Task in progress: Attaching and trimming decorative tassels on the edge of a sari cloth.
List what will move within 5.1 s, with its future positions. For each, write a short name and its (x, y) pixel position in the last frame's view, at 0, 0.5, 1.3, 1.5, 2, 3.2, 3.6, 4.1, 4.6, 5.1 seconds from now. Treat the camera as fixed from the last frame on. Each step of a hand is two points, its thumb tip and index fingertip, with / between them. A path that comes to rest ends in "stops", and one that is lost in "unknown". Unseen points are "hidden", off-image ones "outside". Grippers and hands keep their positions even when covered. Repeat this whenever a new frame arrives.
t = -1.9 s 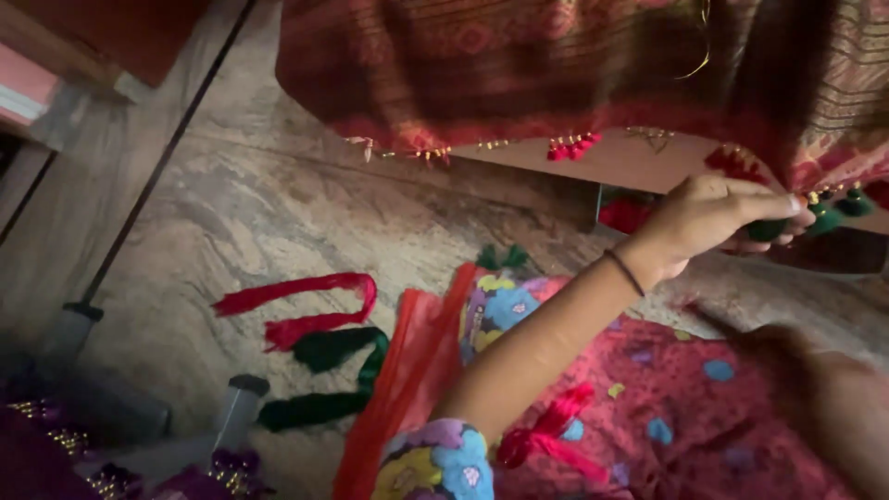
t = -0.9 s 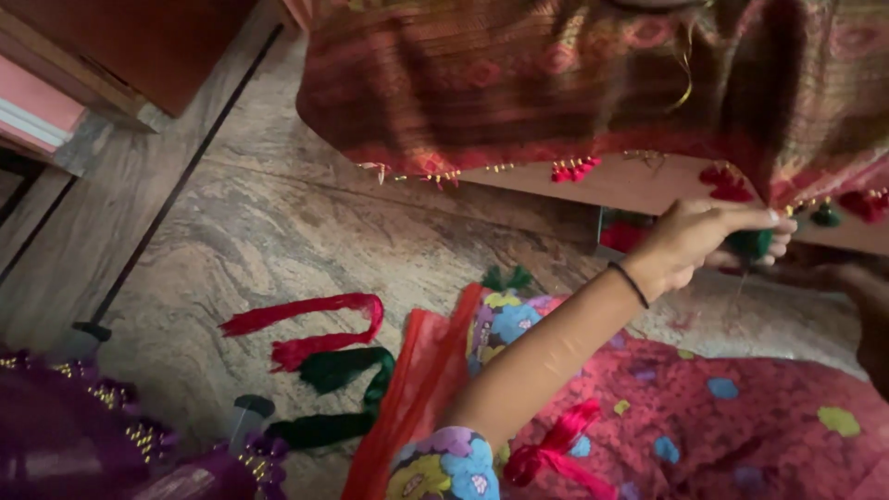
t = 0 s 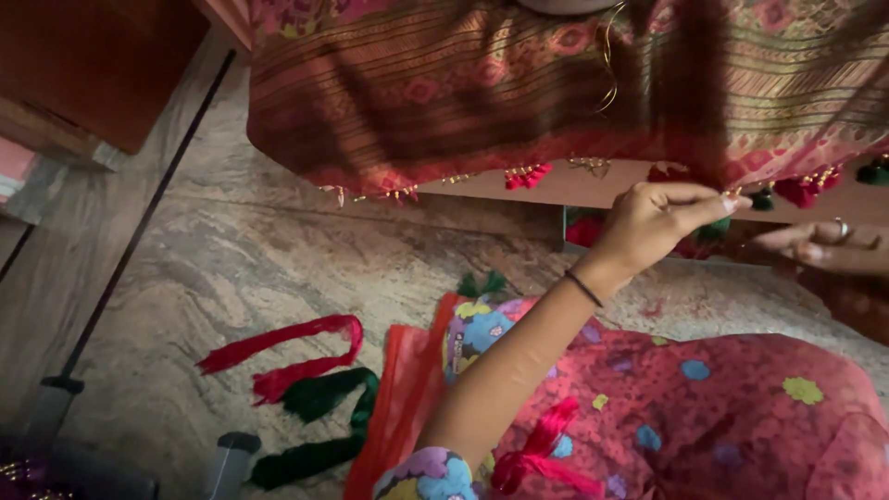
dark brown comb: (785, 256) (746, 301) (682, 375) stops
dark green tassel: (713, 228) (715, 212) (700, 209) (702, 211) (688, 198) (680, 179) (691, 169) (708, 170) (695, 166) (697, 179)
left hand: (726, 204)/(734, 207) (707, 205)/(720, 211) (695, 225)/(694, 222) (670, 210)/(688, 198) (692, 198)/(704, 204) (682, 188)/(683, 191) (690, 181)/(689, 181) (709, 180)/(706, 182) (696, 173)/(693, 177) (694, 184)/(694, 190)
right hand: (795, 252)/(759, 256) (719, 371)/(710, 375) (700, 212)/(678, 210) (702, 224)/(681, 225) (683, 222)/(670, 216) unknown

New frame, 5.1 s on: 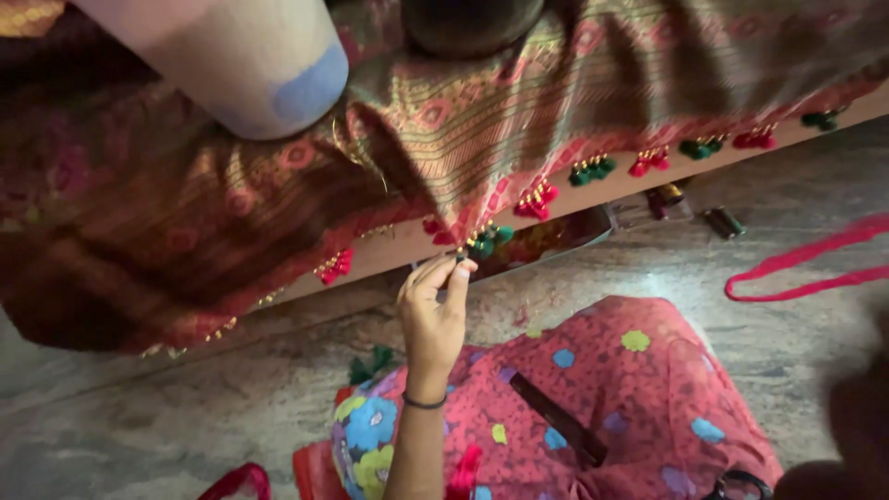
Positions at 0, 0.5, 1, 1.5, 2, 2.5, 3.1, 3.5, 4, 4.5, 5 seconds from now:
dark green tassel: (461, 257) (464, 261) (472, 264) (475, 261) hidden hidden (449, 265) (445, 267) (439, 270) (442, 265) (446, 261)
piece of gold thread: hidden (746, 355) (607, 313) (520, 287) (461, 269) hidden hidden hidden hidden hidden hidden
left hand: (460, 264)/(465, 265) (466, 269)/(470, 269) (471, 273)/(484, 273) (475, 269)/(488, 268) (469, 276)/(475, 279) (456, 279)/(454, 273) (451, 278)/(455, 275) (440, 283)/(438, 278) (438, 283)/(452, 282) (433, 289)/(429, 282) (444, 275)/(448, 272)
right hand: (745, 357)/(727, 348) (562, 357)/(580, 363) (483, 271)/(481, 263) (486, 272)/(483, 261) (443, 253)/(431, 242) (436, 257)/(420, 245) (485, 280)/(462, 273) (440, 281)/(425, 274) (469, 281)/(458, 269) (430, 278)/(421, 269) (473, 275)/(459, 263)

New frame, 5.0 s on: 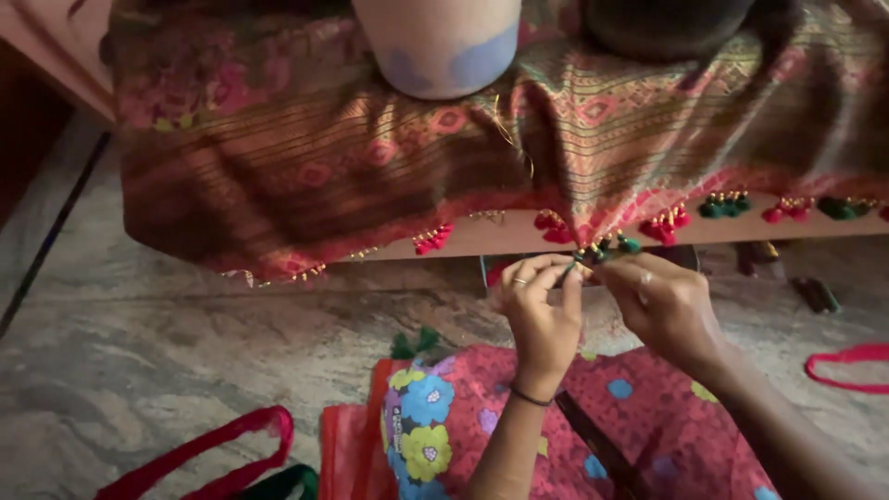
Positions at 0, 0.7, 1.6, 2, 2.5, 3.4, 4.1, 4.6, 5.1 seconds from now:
dark green tassel: (581, 260) (589, 257) hidden hidden (599, 264) (610, 260) (624, 266) stops
piece of gold thread: hidden (547, 303) (613, 295) (601, 249) (603, 259) (605, 278) (588, 295) (576, 308) hidden
left hand: (576, 273)/(579, 271) (599, 273)/(594, 276) (598, 279)/(598, 264) (593, 266)/(590, 265) (609, 285)/(605, 280) (601, 264)/(596, 269) (616, 271)/(607, 266) (617, 277)/(615, 275) (615, 277)/(612, 276)
right hand: (606, 281)/(596, 266) (615, 256)/(610, 249) (612, 256)/(604, 261) (612, 278)/(617, 270) (626, 281)/(625, 268) (626, 287)/(625, 286) (628, 269)/(630, 254) (626, 292)/(621, 284) (622, 289)/(618, 286)

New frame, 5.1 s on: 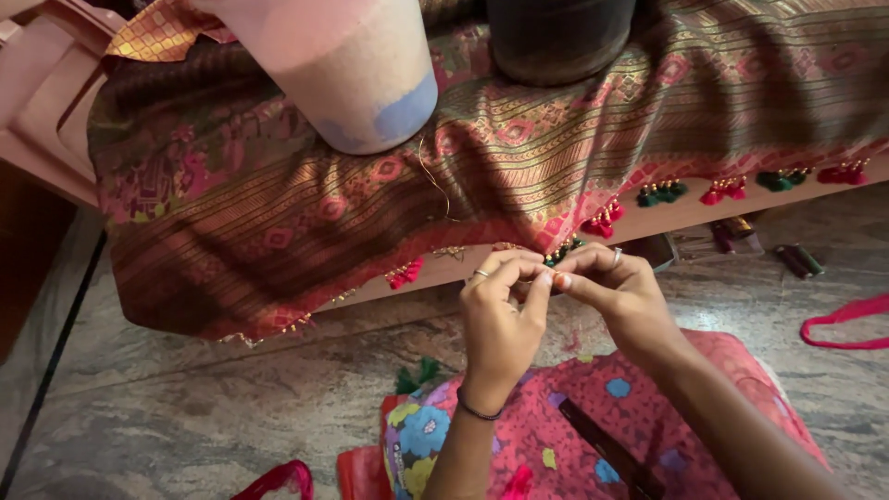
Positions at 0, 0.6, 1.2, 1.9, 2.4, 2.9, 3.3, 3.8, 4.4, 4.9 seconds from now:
dark green tassel: (551, 262) (576, 289) (576, 288) (593, 264) (613, 256) stops
piece of gold thread: hidden hidden (569, 262) (587, 260) (608, 260) (611, 274) stops
left hand: (544, 272)/(541, 271) (560, 267)/(585, 275) (543, 260)/(560, 280) (595, 264)/(555, 273) (557, 271)/(553, 262) outside outside outside outside/(714, 498) (588, 312)/(559, 283)
right hand: (565, 281)/(561, 279) (606, 252)/(598, 252) (599, 257)/(595, 259) outside outside outside (808, 481)/(801, 492) outside outside outside

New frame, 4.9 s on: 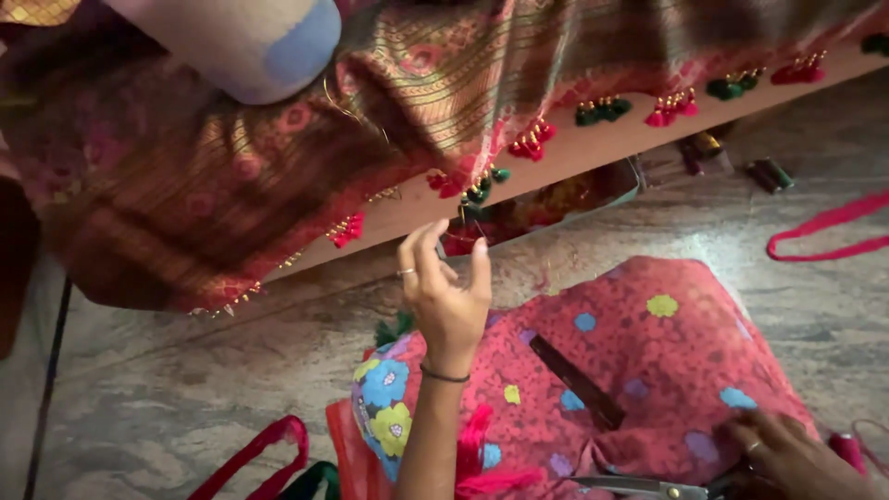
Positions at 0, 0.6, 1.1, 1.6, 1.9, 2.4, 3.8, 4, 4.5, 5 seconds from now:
dark brown comb: (576, 381) (576, 381) (576, 381) (576, 381) (576, 381) (576, 381) (576, 381) (576, 381) (556, 356) (562, 314)
black-handled scissors: (683, 490) outside (611, 317) (561, 293) (557, 289) (619, 215) (652, 393) (678, 465) (564, 485) (564, 485)
dark green tassel: (475, 212) (449, 196) (452, 208) (447, 210) (453, 205) (467, 214) (463, 204) (463, 204) (456, 192) (462, 205)
piece of gold thread: (465, 225) (459, 230) (443, 215) (436, 220) (440, 219) (476, 237) hidden hidden hidden hidden
left hand: (480, 242)/(444, 218) (441, 207)/(433, 199) (432, 219)/(438, 218) (435, 225)/(438, 226) (435, 224)/(438, 226) (483, 253)/(485, 240) (554, 356)/(554, 359) (592, 413)/(589, 411) (450, 204)/(449, 196) (435, 208)/(448, 187)
right hand: (745, 477)/(732, 438) outside (680, 380)/(684, 378) (624, 335)/(648, 346) (616, 334)/(650, 343) (744, 263)/(730, 208) (767, 409)/(729, 381) (777, 480)/(761, 465) (558, 360)/(571, 343) (567, 310)/(559, 290)

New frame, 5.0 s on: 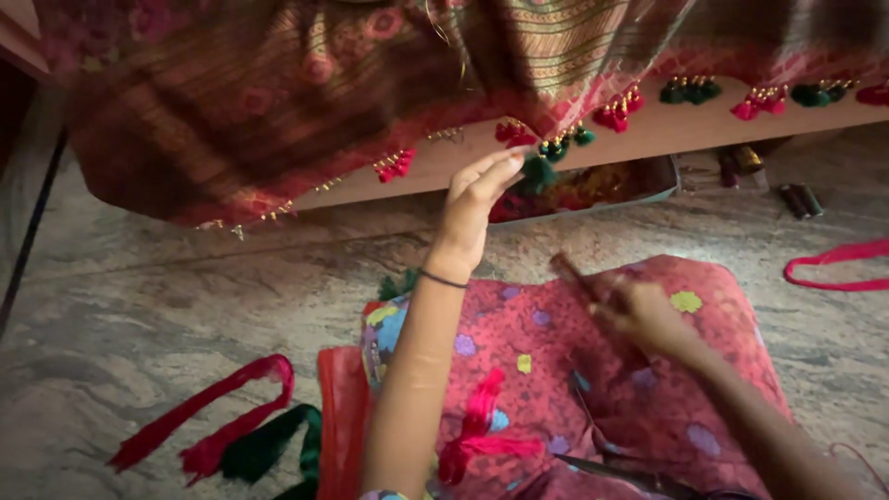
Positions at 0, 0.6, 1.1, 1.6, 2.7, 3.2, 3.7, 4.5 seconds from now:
dark brown comb: (597, 308) (583, 190) (614, 268) (683, 354) stops
black-handled scissors: (653, 483) (653, 483) (653, 483) (653, 483) (695, 324) (664, 202) (652, 185) (706, 395)
dark green tassel: (536, 174) (544, 188) (548, 192) (525, 174) (522, 166) (519, 163) (518, 167) (519, 175)
left hand: (515, 166)/(532, 150) (537, 167)/(552, 170) (538, 167)/(554, 173) (522, 191)/(512, 188) (525, 171)/(541, 176) (519, 172)/(536, 171) (516, 177)/(532, 177) (479, 210)/(488, 212)
right hand: (594, 309)/(590, 288) (632, 197)/(592, 188) (621, 277)/(603, 277) (675, 493)/(662, 465) (719, 387)/(740, 373) (696, 279)/(703, 211) (683, 260)/(725, 219) (745, 453)/(735, 425)

